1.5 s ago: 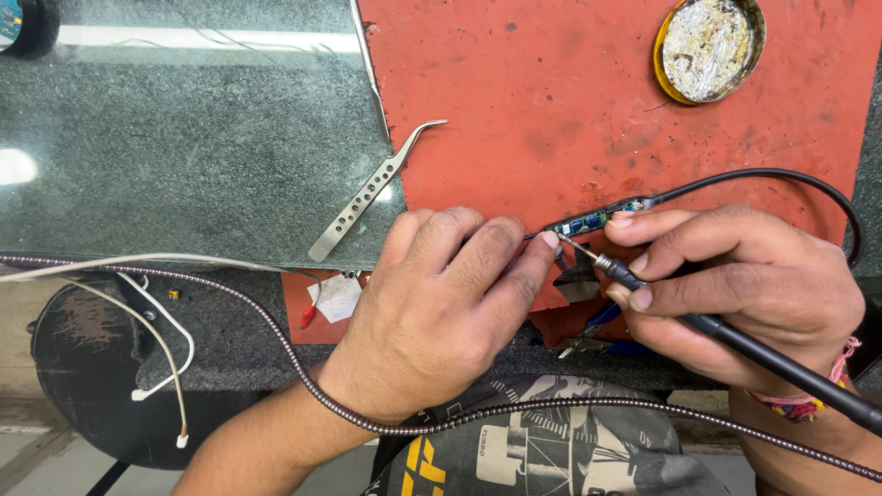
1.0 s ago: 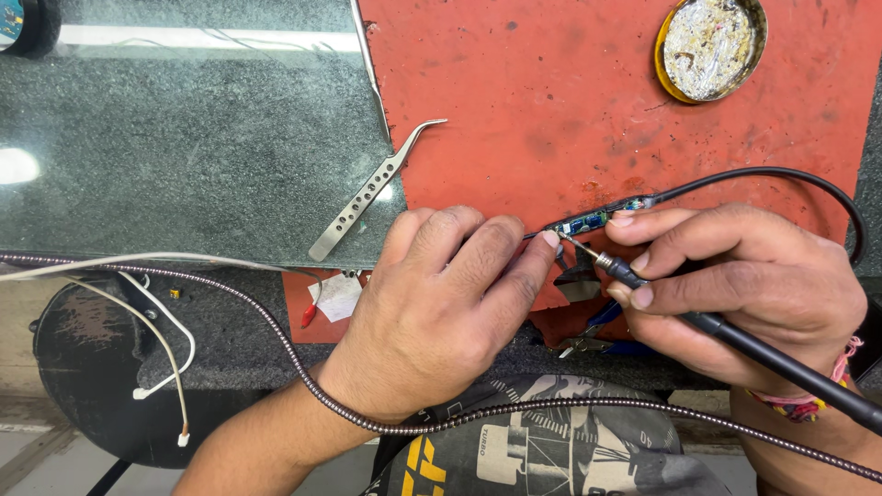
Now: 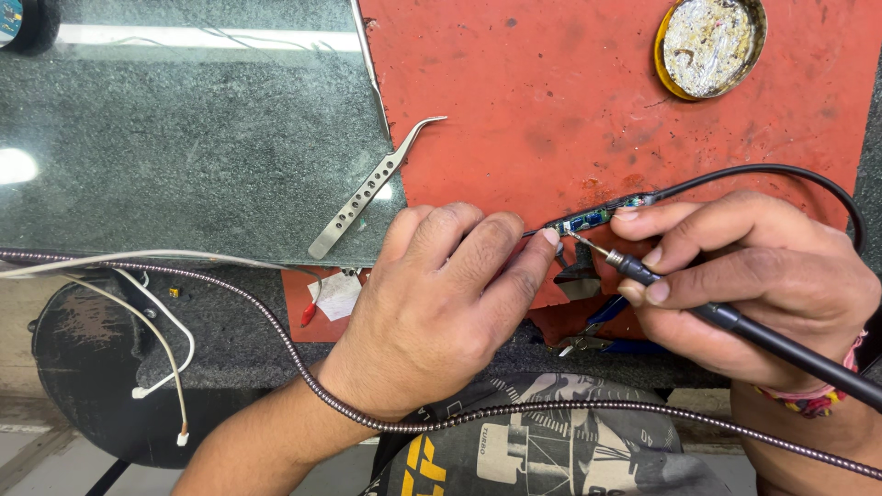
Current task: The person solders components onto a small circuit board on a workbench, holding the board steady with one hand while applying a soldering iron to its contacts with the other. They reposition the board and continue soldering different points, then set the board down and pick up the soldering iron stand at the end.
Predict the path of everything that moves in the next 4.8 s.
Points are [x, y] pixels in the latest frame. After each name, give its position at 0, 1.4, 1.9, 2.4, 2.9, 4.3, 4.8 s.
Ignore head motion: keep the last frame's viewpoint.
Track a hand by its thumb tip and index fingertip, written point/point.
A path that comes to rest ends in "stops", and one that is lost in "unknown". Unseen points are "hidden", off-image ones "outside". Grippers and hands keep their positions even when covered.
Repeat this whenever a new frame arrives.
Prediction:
black soldering iron: [726, 318] [744, 293] [742, 296] [739, 300] [735, 303] stops
small blue circuit board with black cable: [595, 216] [610, 204] [606, 206] [611, 211] stops
left hand: [526, 290]/[545, 238] [585, 260]/[570, 218] [566, 275]/[579, 241] [567, 277]/[572, 246] stops
right hand: [635, 295]/[662, 287] [649, 264]/[679, 262] [646, 268]/[676, 266] [648, 279]/[684, 279] [647, 286]/[677, 283] [639, 287]/[664, 282] [642, 286]/[661, 279]

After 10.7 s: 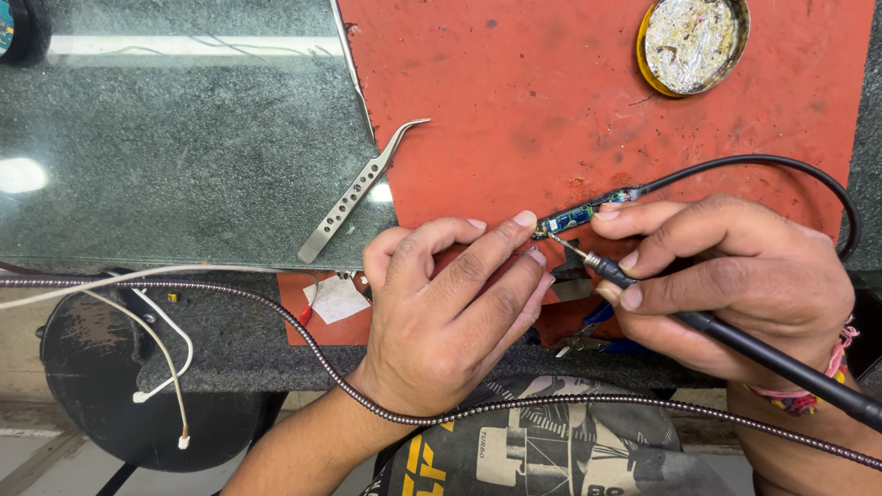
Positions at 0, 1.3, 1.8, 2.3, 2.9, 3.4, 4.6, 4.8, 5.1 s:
left hand: [537, 296]/[537, 264] [533, 292]/[531, 266] [513, 270]/[504, 223] [502, 256]/[504, 224] [513, 255]/[522, 208] [528, 242]/[532, 209] stops
right hand: [609, 303]/[630, 296] [615, 295]/[643, 291] [620, 291]/[650, 289] [619, 282]/[648, 280] [618, 282]/[647, 283] [618, 289]/[649, 288] [601, 294]/[630, 279] [599, 294]/[629, 279] [593, 290]/[620, 282]

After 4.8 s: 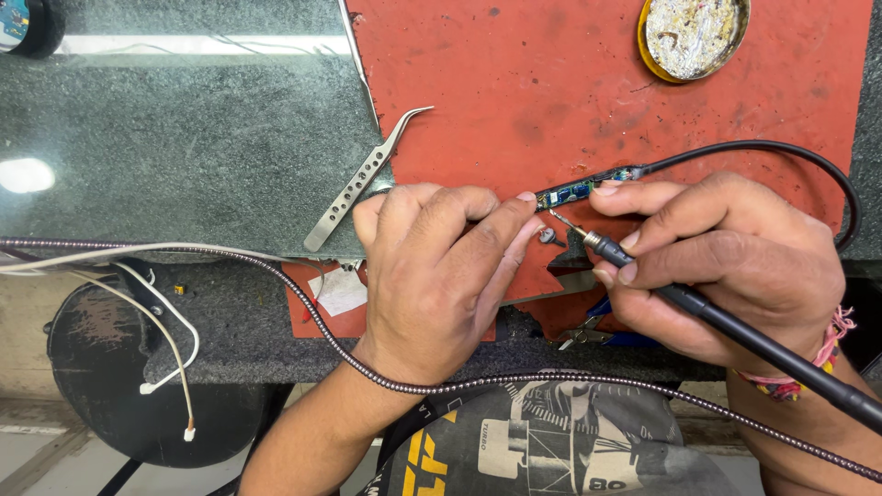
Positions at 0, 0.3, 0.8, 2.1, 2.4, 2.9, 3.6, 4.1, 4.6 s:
black soldering iron: [700, 307] [690, 310] [688, 310] [682, 321] stops
right hand: [601, 282]/[630, 266] [595, 278]/[622, 269] [591, 273]/[620, 272] [587, 281]/[616, 279] [587, 286]/[617, 281] [583, 285]/[610, 282] [582, 284]/[606, 284] [578, 286]/[605, 279] [579, 282]/[606, 271]

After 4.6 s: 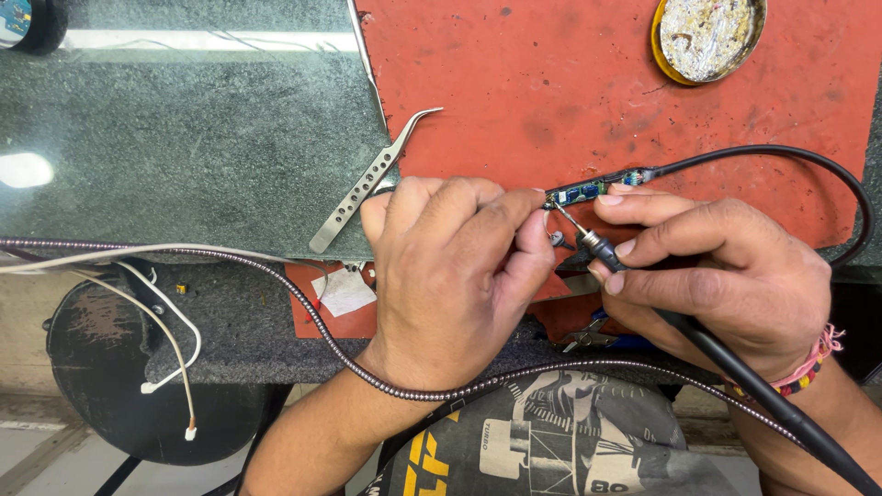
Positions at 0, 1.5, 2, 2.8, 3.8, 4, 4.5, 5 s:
black soldering iron: [688, 327] [688, 329] [687, 328] [713, 325] [703, 339] [691, 351] [712, 327] [694, 320]
right hand: [588, 287]/[616, 275] [591, 286]/[619, 279] [593, 285]/[622, 282] [612, 277]/[656, 283] [615, 308]/[646, 310] [610, 331]/[622, 319] [620, 289]/[649, 289] [605, 284]/[625, 270]

